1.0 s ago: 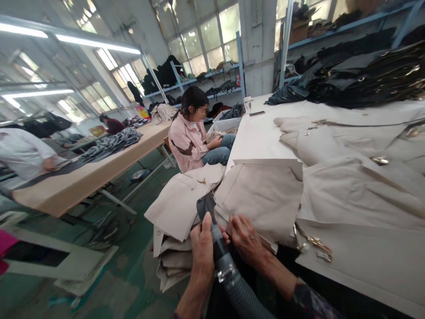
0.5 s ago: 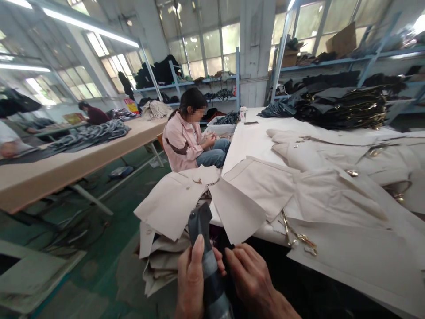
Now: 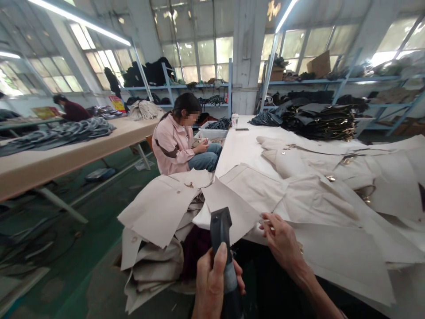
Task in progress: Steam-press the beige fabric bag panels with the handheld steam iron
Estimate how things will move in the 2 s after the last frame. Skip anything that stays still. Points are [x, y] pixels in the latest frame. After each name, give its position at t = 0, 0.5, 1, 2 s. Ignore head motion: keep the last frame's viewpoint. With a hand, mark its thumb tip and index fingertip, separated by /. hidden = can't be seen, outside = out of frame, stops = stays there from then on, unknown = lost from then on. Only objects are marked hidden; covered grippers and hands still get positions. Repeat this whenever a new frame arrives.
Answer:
black handheld steam iron with hose: [222, 241] [248, 231] [239, 218] [201, 254]
beige fabric bag panel with gold clasps: [243, 197] [243, 197] [243, 197] [232, 198]
left hand: [226, 241]/[237, 264] [252, 224]/[260, 246] [242, 213]/[252, 233] [205, 253]/[218, 271]
right hand: [263, 224]/[257, 218] [257, 214]/[253, 214] [287, 224]/[283, 220] [225, 209]/[228, 218]

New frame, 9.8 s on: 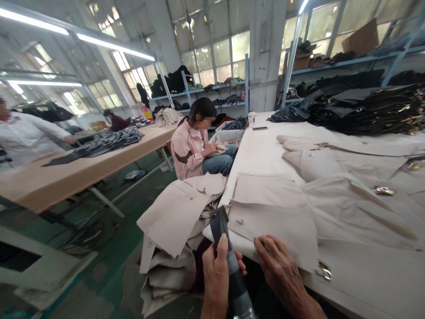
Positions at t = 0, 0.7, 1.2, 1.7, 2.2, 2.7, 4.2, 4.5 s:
black handheld steam iron with hose: [222, 236] [233, 224] [252, 214] [224, 228] [205, 240] [207, 250] [241, 237] [230, 222]
beige fabric bag panel with gold clasps: [271, 213] [274, 211] [275, 208] [271, 211] [269, 206] [262, 194] [271, 200] [274, 201]
left hand: [227, 233]/[239, 253] [240, 226]/[251, 246] [256, 210]/[260, 224] [228, 229]/[240, 249] [210, 245]/[223, 267] [209, 259]/[222, 278] [246, 237]/[256, 260] [235, 223]/[245, 240]
right hand: [262, 252]/[253, 240] [260, 251]/[254, 239] [264, 246]/[255, 237] [263, 236]/[254, 229] [255, 198]/[256, 211] [255, 216]/[257, 218] [261, 225]/[261, 228] [262, 229]/[262, 232]

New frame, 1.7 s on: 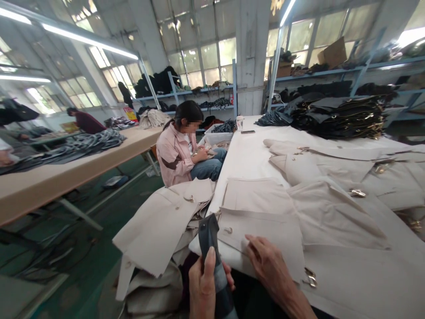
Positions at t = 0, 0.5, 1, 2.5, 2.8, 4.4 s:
black handheld steam iron with hose: [210, 245] [189, 261] [190, 273] [228, 252] [217, 237] [222, 206]
beige fabric bag panel with gold clasps: [259, 220] [257, 215] [249, 203] [258, 208] [262, 209] [266, 215]
left hand: [214, 245]/[227, 266] [194, 267]/[209, 290] [192, 285]/[207, 304] [233, 253]/[244, 277] [221, 238]/[232, 256] [223, 195]/[231, 213]
right hand: [251, 247]/[242, 240] [243, 206]/[244, 220] [243, 226]/[245, 229] [249, 236]/[249, 239] [250, 240]/[250, 243] [252, 248]/[254, 254]

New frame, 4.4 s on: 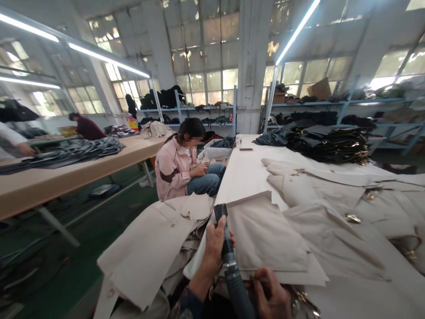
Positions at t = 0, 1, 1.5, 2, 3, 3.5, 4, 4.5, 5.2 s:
black handheld steam iron with hose: [223, 226] [208, 219] [197, 221] [187, 227] [189, 237] [182, 273] [191, 261] [204, 253] [218, 256]
beige fabric bag panel with gold clasps: [267, 237] [257, 232] [251, 230] [249, 213] [247, 192] [247, 218] [247, 219] [250, 220] [254, 230]
left hand: [225, 214]/[231, 233] [205, 212]/[216, 227] [197, 214]/[208, 227] [185, 225]/[195, 240] [189, 235]/[198, 251] [182, 270]/[195, 293] [191, 258]/[201, 272] [204, 249]/[213, 265] [221, 257]/[229, 272]

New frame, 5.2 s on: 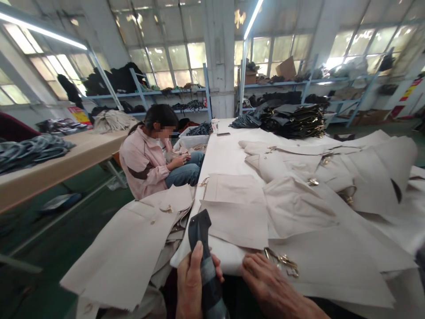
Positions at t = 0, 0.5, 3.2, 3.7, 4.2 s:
black handheld steam iron with hose: [201, 241] [222, 258] hidden hidden hidden
left hand: [204, 241]/[214, 251] [228, 262]/[239, 279] unknown
right hand: [253, 279]/[242, 278] [290, 274]/[278, 266] outside [336, 312]/[324, 313] [348, 312]/[334, 309]

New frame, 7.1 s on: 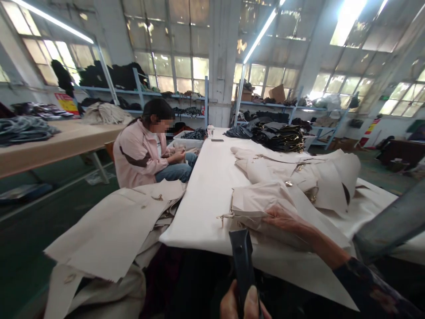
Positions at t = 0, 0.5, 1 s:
black handheld steam iron with hose: hidden [235, 233] [239, 244]

